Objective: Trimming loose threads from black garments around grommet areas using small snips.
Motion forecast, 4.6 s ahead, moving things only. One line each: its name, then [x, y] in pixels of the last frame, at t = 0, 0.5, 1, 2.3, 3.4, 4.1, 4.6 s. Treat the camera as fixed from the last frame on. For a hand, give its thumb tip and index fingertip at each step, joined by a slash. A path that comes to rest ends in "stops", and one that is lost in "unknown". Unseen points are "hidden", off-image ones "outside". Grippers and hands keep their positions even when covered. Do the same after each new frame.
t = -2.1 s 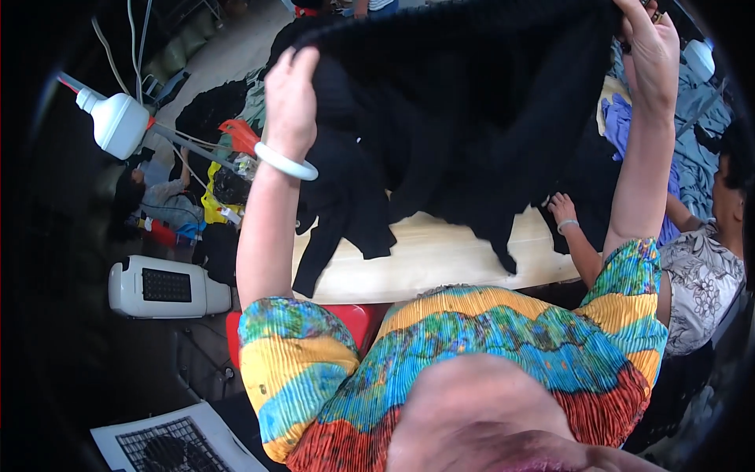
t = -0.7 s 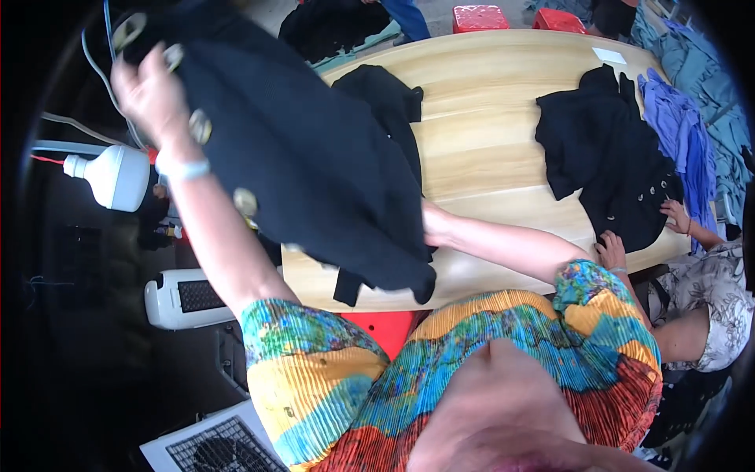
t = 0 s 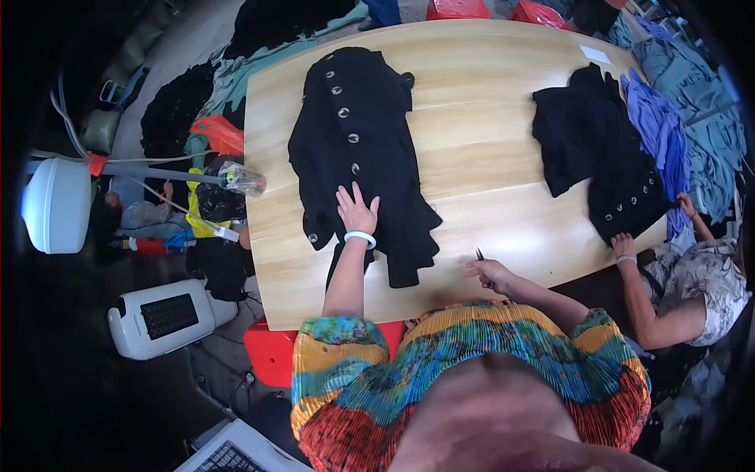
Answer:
black buttoned cardigan: hidden hidden outside [504, 471] outside outside outside
small metal thread snips: [480, 257] [466, 275] hidden hidden outside hidden hidden
left hand: [377, 199]/[354, 183] [395, 216]/[368, 202] [507, 290]/[517, 268] [551, 387]/[555, 384] [616, 421]/[616, 419] [636, 429]/[640, 430] [615, 430]/[616, 433]
right hand: [473, 264]/[467, 267] [463, 282]/[461, 282] [529, 332]/[527, 327] [507, 465]/[507, 464] outside [482, 467]/[485, 466] outside

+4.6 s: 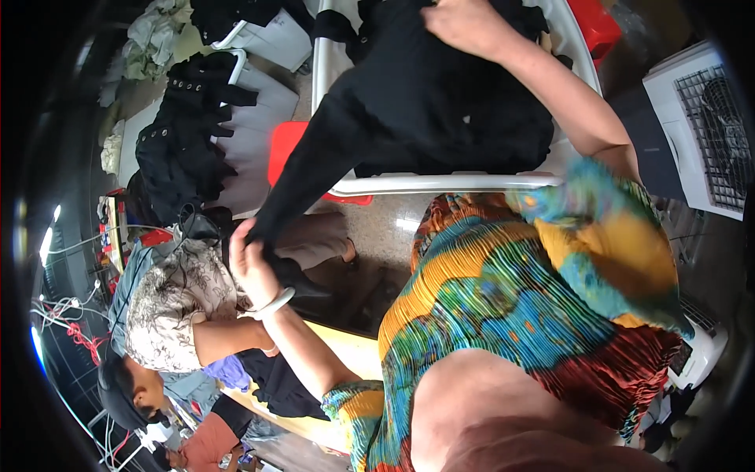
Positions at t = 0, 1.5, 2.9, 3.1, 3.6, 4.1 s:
black buttoned cardigan: [395, 94] [345, 296] outside outside [384, 428] [395, 429]
small metal thread snips: hidden hidden outside outside [362, 441] [383, 446]
left hand: [256, 239]/[249, 220] [281, 398]/[271, 386] outside outside [388, 429]/[390, 431] [416, 438]/[409, 437]
right hand: [431, 12]/[389, 1] [407, 134]/[388, 121] outside outside [379, 442]/[374, 439] [395, 446]/[395, 445]

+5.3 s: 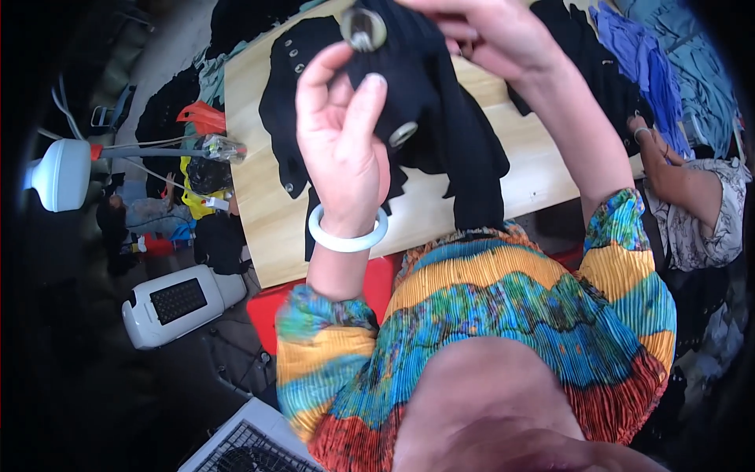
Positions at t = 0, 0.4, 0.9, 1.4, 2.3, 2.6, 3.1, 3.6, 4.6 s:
black buttoned cardigan: [431, 106] [471, 93] [478, 98] [474, 96] [434, 117] [444, 100] [450, 102] [470, 103] [478, 92]
small metal thread snips: hidden [475, 13] [491, 59] [493, 56] [474, 77] [474, 95] [473, 127] [518, 92] [471, 118]
left hand: [376, 81]/[344, 42] [432, 91]/[415, 62] [457, 89]/[448, 81] [430, 83]/[450, 86] [410, 135]/[414, 116] [402, 100]/[423, 102] [444, 120]/[450, 115] [435, 119]/[447, 97] [431, 124]/[439, 105]
right hand: [400, 6]/[386, 4] [451, 25]/[431, 29] [477, 66]/[462, 64] [478, 53]/[475, 57] [452, 85]/[449, 81] [440, 126]/[442, 109] [468, 125]/[466, 116] [502, 96]/[512, 78] [469, 129]/[476, 115]

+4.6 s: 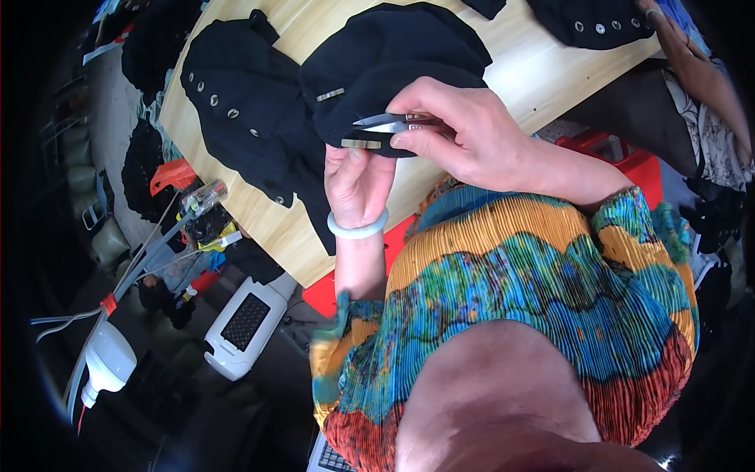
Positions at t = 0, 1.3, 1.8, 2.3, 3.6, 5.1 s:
black buttoned cardigan: [395, 71] [391, 82] [396, 99] [397, 93] [396, 92] [391, 82]
small metal thread snips: [399, 123] [397, 74] [365, 22] [425, 51] [419, 94] [407, 114]
left hand: [352, 154]/[351, 118] [324, 87]/[344, 73] [305, 128]/[375, 85] [339, 113]/[379, 85] [308, 120]/[335, 87] [370, 135]/[377, 107]
right hand: [403, 142]/[404, 113] [381, 98]/[366, 69] [350, 59]/[347, 40] [404, 82]/[388, 61] [408, 116]/[383, 88] [403, 116]/[391, 105]

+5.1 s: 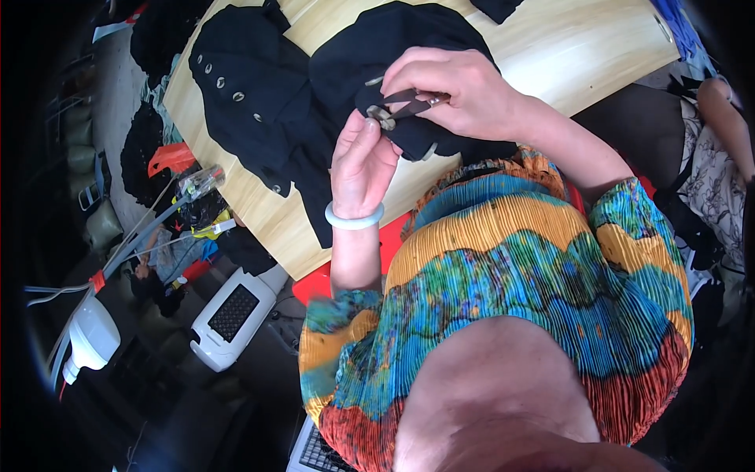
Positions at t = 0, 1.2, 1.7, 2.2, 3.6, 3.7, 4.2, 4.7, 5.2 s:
small metal thread snips: [413, 101] [419, 99] [422, 99] [418, 102] [417, 22] [415, 13] [393, 23] [424, 100] [434, 56]
left hand: [374, 121]/[384, 94] [374, 109]/[380, 104] [381, 104]/[383, 105] [379, 107]/[381, 108] [363, 95]/[392, 82] [381, 110]/[396, 99] [404, 112]/[403, 92] [360, 131]/[374, 86] [353, 140]/[366, 93]
right hand: [408, 104]/[398, 91] [438, 107]/[433, 83] [442, 106]/[437, 83] [438, 107]/[432, 86] [404, 52]/[396, 43] [398, 39]/[389, 28] [379, 47]/[372, 34] [409, 114]/[381, 93] [403, 74]/[401, 55]

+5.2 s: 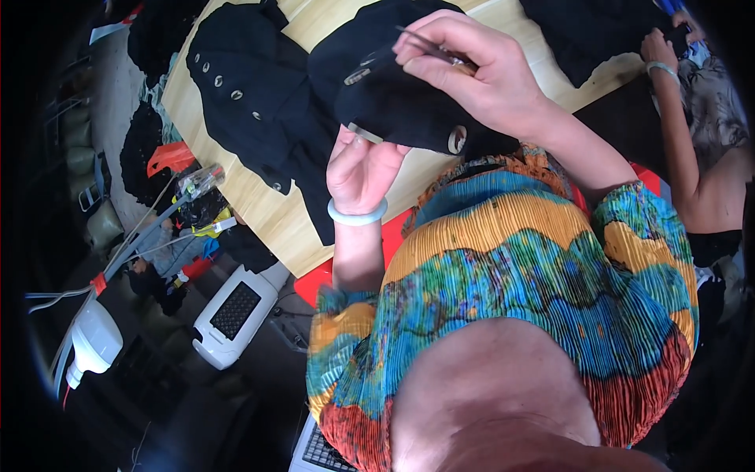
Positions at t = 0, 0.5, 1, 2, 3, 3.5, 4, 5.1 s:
black buttoned cardigan: [401, 80] [408, 65] [406, 64] [403, 63] [401, 73] [400, 72] [403, 68] [416, 56]
small metal thread snips: [441, 53] [416, 125] [415, 124] [425, 80] [438, 85] [438, 104] [426, 107] [432, 107]
left hand: [357, 139]/[370, 89] [356, 141]/[362, 106] unknown
right hand: [410, 72]/[408, 52] [429, 149]/[428, 116] [427, 143]/[426, 110] [421, 108]/[405, 77] [423, 123]/[399, 79] [425, 126]/[402, 90] [441, 93]/[419, 88] [436, 125]/[438, 102]

